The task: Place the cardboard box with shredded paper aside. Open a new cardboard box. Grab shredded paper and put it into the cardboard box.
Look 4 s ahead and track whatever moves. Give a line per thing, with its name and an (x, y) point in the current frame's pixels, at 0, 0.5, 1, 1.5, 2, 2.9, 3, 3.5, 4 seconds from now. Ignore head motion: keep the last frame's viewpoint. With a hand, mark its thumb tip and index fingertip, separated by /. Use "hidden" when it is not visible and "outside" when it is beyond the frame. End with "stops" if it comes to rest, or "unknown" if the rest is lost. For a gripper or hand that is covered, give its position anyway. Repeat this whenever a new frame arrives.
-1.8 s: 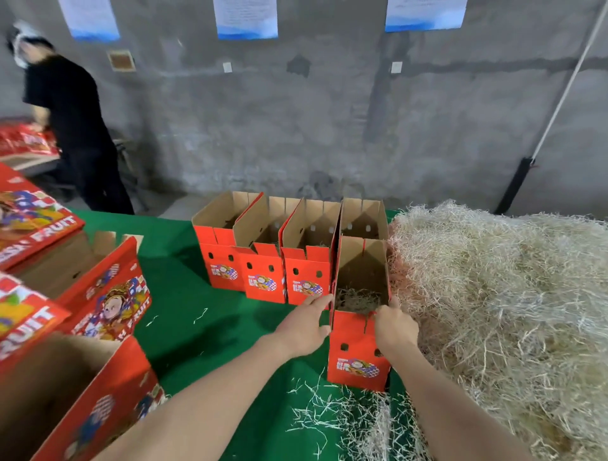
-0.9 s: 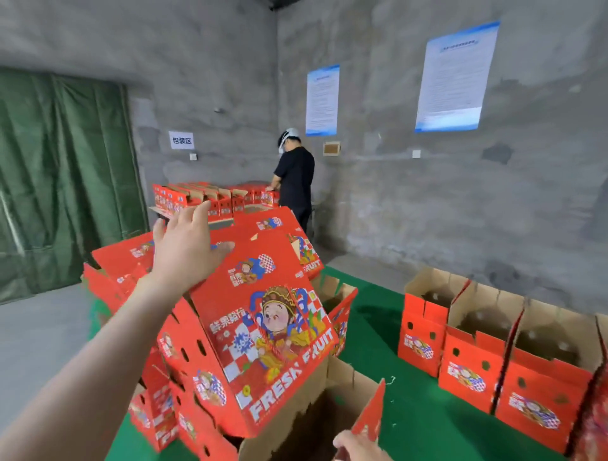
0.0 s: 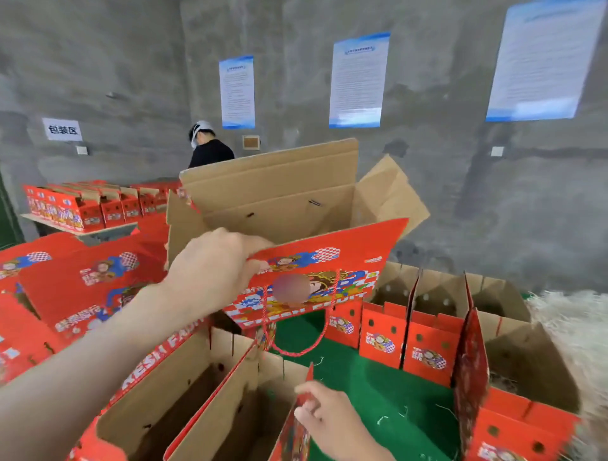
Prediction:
red cardboard fruit box: (295, 242) (475, 395) outside outside outside outside outside hidden hidden
left hand: (270, 254)/(283, 238) (432, 437)/(482, 430) outside (430, 459)/(431, 419) outside/(467, 460) outside outside outside outside
right hand: (296, 406)/(289, 391) outside outside outside outside outside outside outside outside

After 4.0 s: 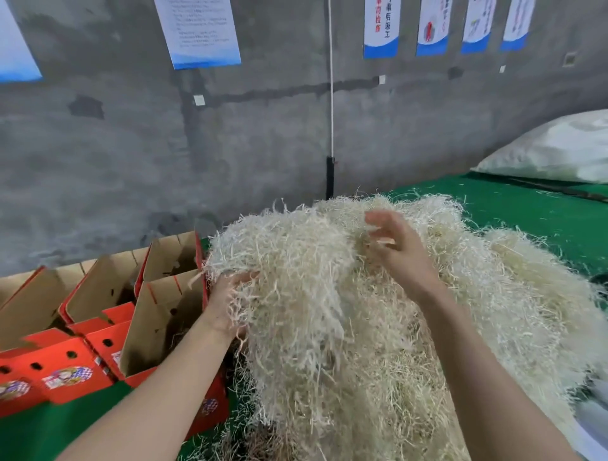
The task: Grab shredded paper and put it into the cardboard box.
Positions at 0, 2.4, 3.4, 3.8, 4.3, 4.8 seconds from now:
bunch of shredded paper: (290, 280) hidden (281, 249) (300, 270) (265, 245) (276, 237)
right hand: (361, 246)/(361, 209) (330, 282)/(356, 184) (315, 303)/(327, 303) (375, 308)/(375, 266) (390, 300)/(383, 283) (257, 336)/(309, 240)

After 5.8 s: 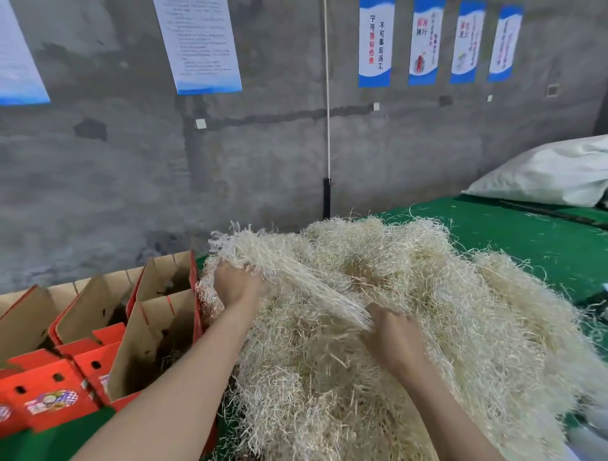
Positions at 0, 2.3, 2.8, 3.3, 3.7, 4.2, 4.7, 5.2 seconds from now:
bunch of shredded paper: (275, 266) (166, 214) (143, 349) outside outside outside outside outside
left hand: (252, 276)/(239, 266) (143, 242)/(168, 227) (67, 399)/(90, 389) outside outside outside outside outside
right hand: (361, 329)/(366, 324) (324, 332)/(317, 323) (167, 262)/(167, 261) outside outside outside outside outside

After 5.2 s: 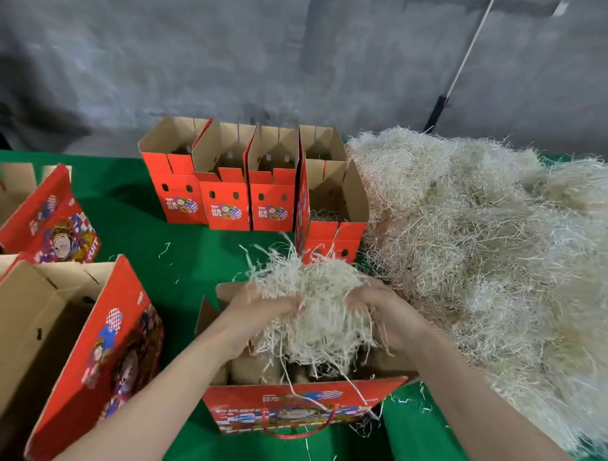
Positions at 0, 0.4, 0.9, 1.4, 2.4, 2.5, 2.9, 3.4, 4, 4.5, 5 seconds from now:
bunch of shredded paper: (312, 309) (308, 316) (305, 310) (305, 306) (311, 315) (314, 311) (315, 326) (331, 312) (320, 325) (313, 331) (306, 335)
left hand: (310, 299)/(259, 277) (262, 286)/(259, 279) (283, 305)/(279, 286) (296, 299)/(268, 285) (305, 313)/(283, 281) (289, 295)/(281, 284) (317, 279)/(290, 279) (306, 314)/(295, 265) (291, 281)/(288, 265) (266, 311)/(270, 301) (308, 327)/(286, 283)
right hand: (338, 292)/(337, 279) (360, 294)/(365, 271) (328, 330)/(321, 285) (318, 322)/(311, 283) (334, 304)/(327, 291) (359, 289)/(353, 276) (326, 318)/(323, 294) (342, 294)/(330, 291) (359, 286)/(343, 281) (367, 284)/(380, 284) (325, 284)/(326, 277)

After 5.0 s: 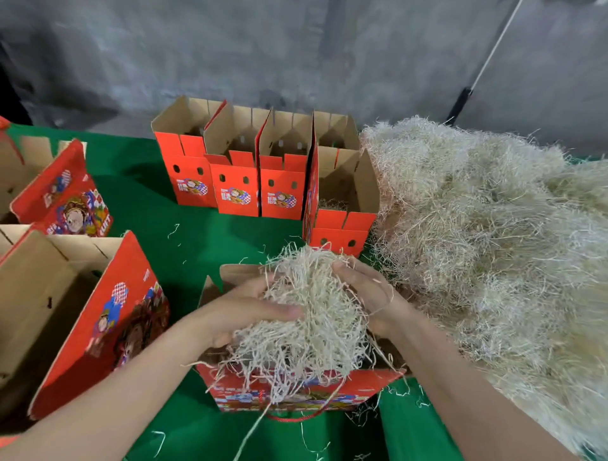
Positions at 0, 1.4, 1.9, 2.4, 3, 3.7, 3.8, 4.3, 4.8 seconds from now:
bunch of shredded paper: (306, 321) (311, 308) (313, 315) (296, 299) (303, 337) (288, 360) (286, 356) (288, 358) (282, 358)
left hand: (307, 312)/(289, 268) (306, 274)/(300, 265) (281, 303)/(296, 281) (261, 281)/(259, 253) (265, 340)/(282, 324) (250, 371)/(248, 369) (251, 356)/(247, 361) (256, 353)/(250, 356) (226, 341)/(231, 345)
right hand: (328, 272)/(330, 265) (361, 263)/(349, 272) (349, 274)/(348, 270) (348, 315)/(342, 279) (350, 335)/(338, 325) (319, 334)/(314, 332) (305, 323)/(305, 326) (262, 265)/(259, 266) (325, 342)/(312, 342)

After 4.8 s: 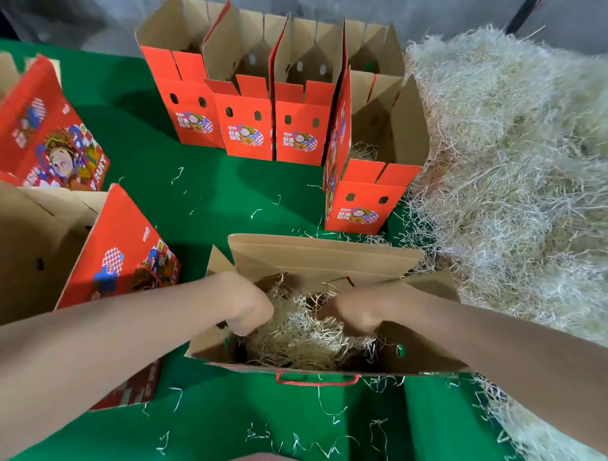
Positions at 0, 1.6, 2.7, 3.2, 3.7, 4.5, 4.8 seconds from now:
bunch of shredded paper: (302, 333) (293, 329) (310, 346) (312, 340) stops
left hand: (240, 314)/(245, 314) (274, 310)/(274, 310) (297, 335)/(295, 342) (286, 348)/(327, 334) (310, 324)/(315, 324) (286, 352)/(298, 354) (293, 331)/(303, 339)
right hand: (350, 319)/(335, 315) (306, 360)/(313, 358) (344, 330)/(332, 331) (356, 356)/(352, 353) (365, 326)/(359, 328) (355, 355)/(346, 348) (355, 335)/(349, 335)

